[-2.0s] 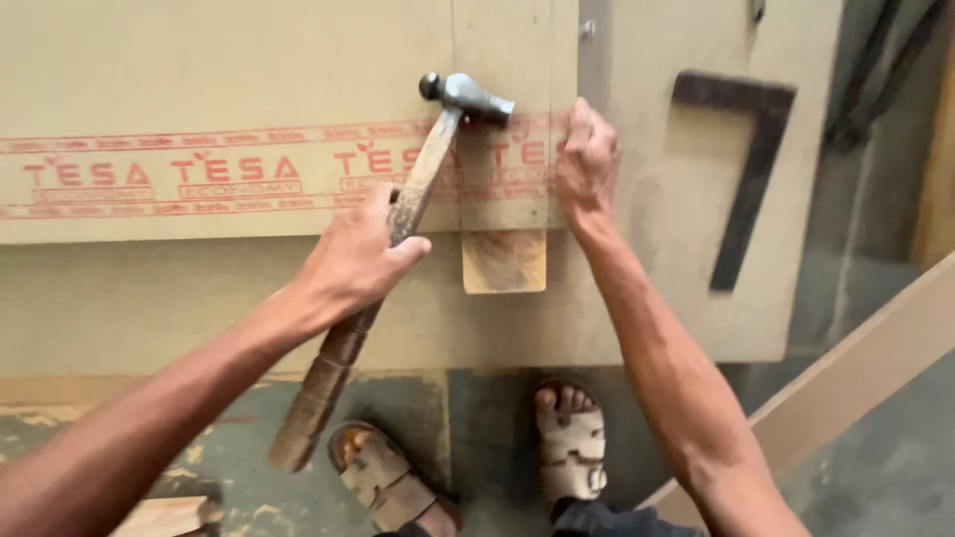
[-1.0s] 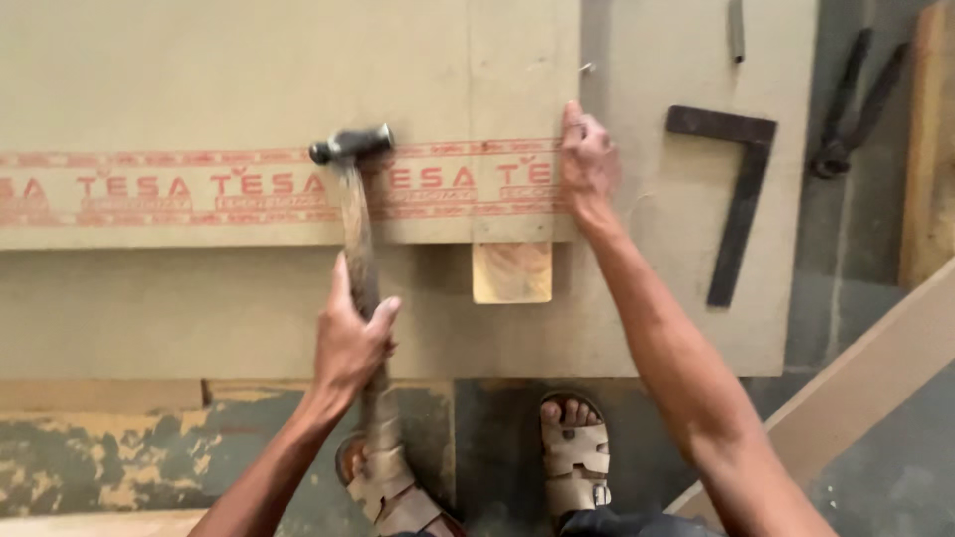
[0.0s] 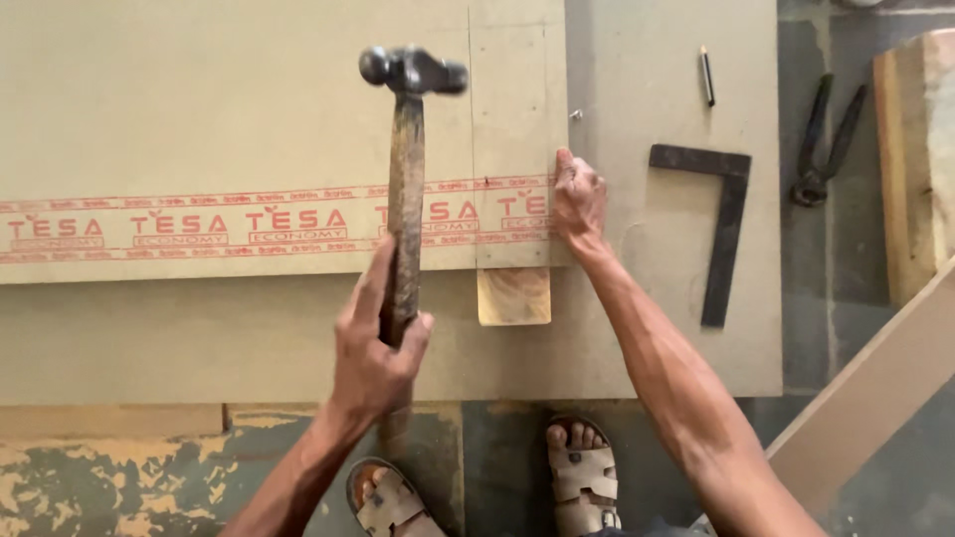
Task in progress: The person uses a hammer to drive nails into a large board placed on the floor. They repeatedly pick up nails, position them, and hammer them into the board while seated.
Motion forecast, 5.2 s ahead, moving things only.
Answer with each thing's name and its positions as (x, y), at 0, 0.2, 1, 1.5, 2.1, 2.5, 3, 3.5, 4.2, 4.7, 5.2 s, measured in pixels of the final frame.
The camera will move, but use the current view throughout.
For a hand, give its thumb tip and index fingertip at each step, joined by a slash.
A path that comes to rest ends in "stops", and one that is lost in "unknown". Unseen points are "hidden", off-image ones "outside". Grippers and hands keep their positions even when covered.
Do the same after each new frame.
ball-peen hammer with wooden handle: (404, 231) (432, 281) (407, 287) (295, 221) (181, 313) (239, 152) (310, 187) (381, 269) (385, 283) (422, 247) (441, 227)
left hand: (428, 317)/(389, 248) (441, 342)/(419, 307) (406, 342)/(397, 345) (400, 311)/(397, 311) (373, 318)/(360, 283) (318, 277)/(314, 286) (335, 211)/(321, 209) (389, 301)/(390, 296) (402, 328)/(393, 328) (416, 310)/(401, 292) (421, 289)/(402, 271)
right hand: (564, 150)/(559, 177) (564, 148)/(560, 178) (565, 141)/(560, 162) (569, 146)/(560, 169) (568, 148)/(558, 169) (571, 148)/(562, 171) (591, 166)/(582, 142) (544, 162)/(546, 158) (538, 160)/(545, 160) stops

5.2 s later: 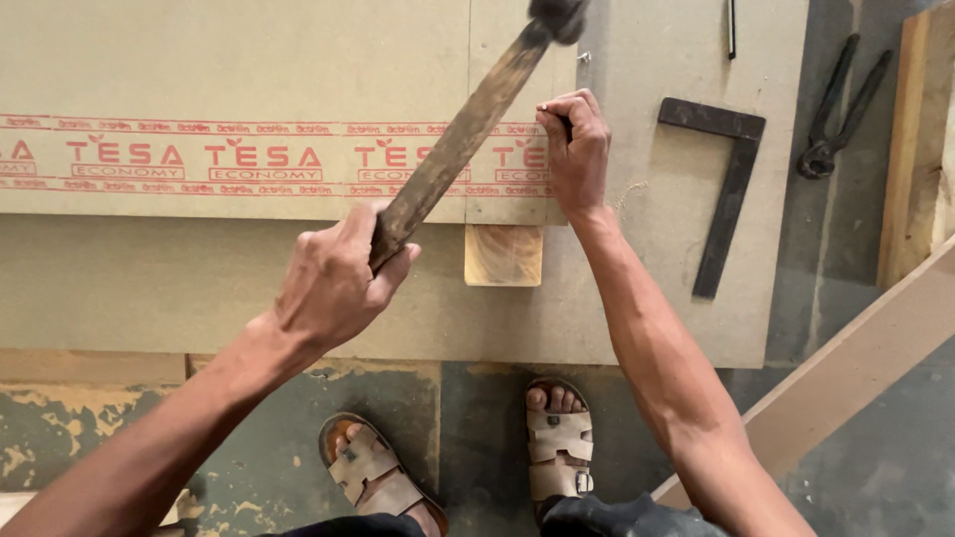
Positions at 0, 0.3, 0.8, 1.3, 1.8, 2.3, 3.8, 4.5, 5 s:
ball-peen hammer with wooden handle: (433, 179) (441, 217) (436, 214) (243, 30) (55, 145) (61, 100) (417, 220) (321, 69) (462, 142)
left hand: (409, 248)/(387, 227) (427, 255)/(406, 246) (424, 248)/(404, 247) (404, 210)/(397, 210) (307, 180)/(324, 170) (315, 137)/(343, 144) (430, 253)/(409, 251) (411, 247)/(398, 224) (452, 261)/(439, 260)
right hand: (542, 110)/(548, 111) (548, 114)/(550, 112) (548, 113)/(549, 110) (587, 100)/(564, 133) (587, 99)/(567, 120) (583, 103)/(565, 128) (604, 121)/(601, 112) (591, 127)/(587, 118) (603, 120)/(601, 113)

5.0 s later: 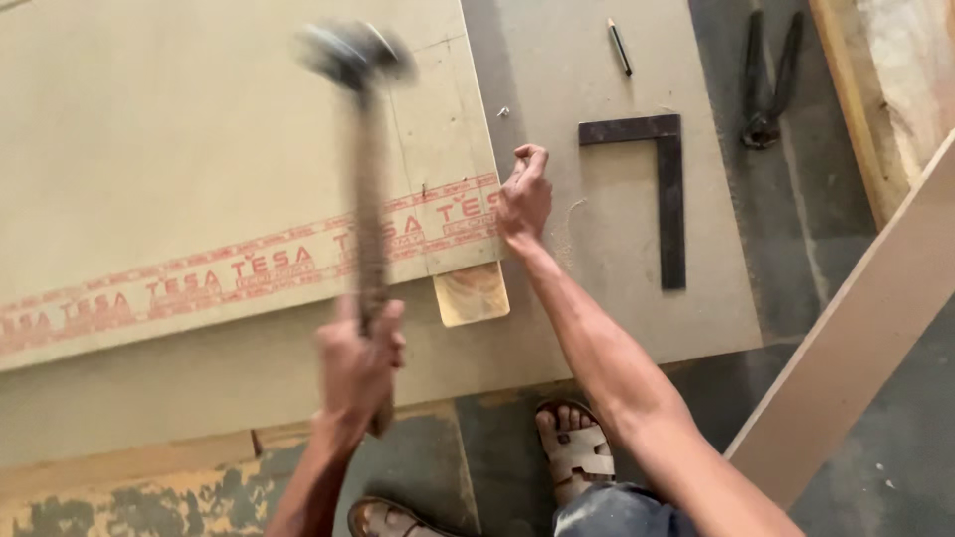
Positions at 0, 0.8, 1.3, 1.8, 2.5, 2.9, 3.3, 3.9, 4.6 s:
ball-peen hammer with wooden handle: (370, 224) (381, 275) (340, 212) (269, 81) (304, 114) (302, 129) (303, 156) (291, 242) (404, 324)
left hand: (382, 316)/(380, 317) (420, 311)/(404, 308) (313, 240)/(311, 240) (287, 78)/(273, 79) (292, 96)/(283, 105) (297, 104)/(282, 117) (289, 122)/(277, 140) (295, 256)/(271, 233) (433, 324)/(420, 323)
right hand: (518, 161)/(516, 156) (517, 156)/(517, 149) (502, 171)/(495, 191) (485, 155)/(490, 184) (484, 154)/(483, 183) (481, 159)/(483, 187) (482, 163)/(486, 190) (485, 159)/(489, 186) (484, 158)/(489, 177)

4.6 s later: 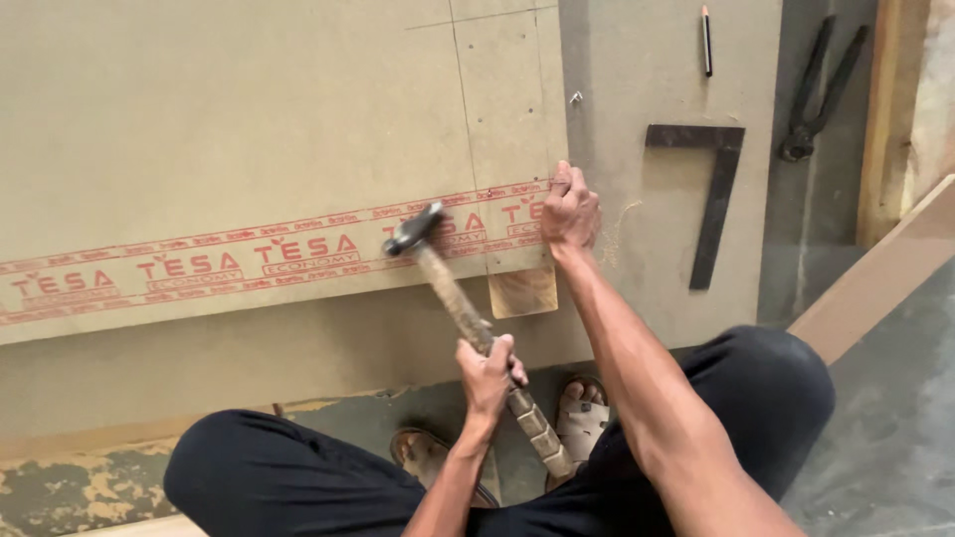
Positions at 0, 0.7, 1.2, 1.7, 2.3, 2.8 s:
ball-peen hammer with wooden handle: (473, 328) (461, 322) (456, 334) (463, 315) (446, 321) (446, 314)
left hand: (506, 333)/(487, 326) (476, 359)/(457, 336) (471, 354)/(456, 358) (465, 345)/(451, 337) (464, 333)/(449, 334) (459, 351)/(441, 341)
right hand: (565, 163)/(557, 173) (564, 167)/(557, 187) (564, 168)/(560, 187) (569, 153)/(559, 177) (563, 168)/(559, 183) (565, 174)/(559, 194)

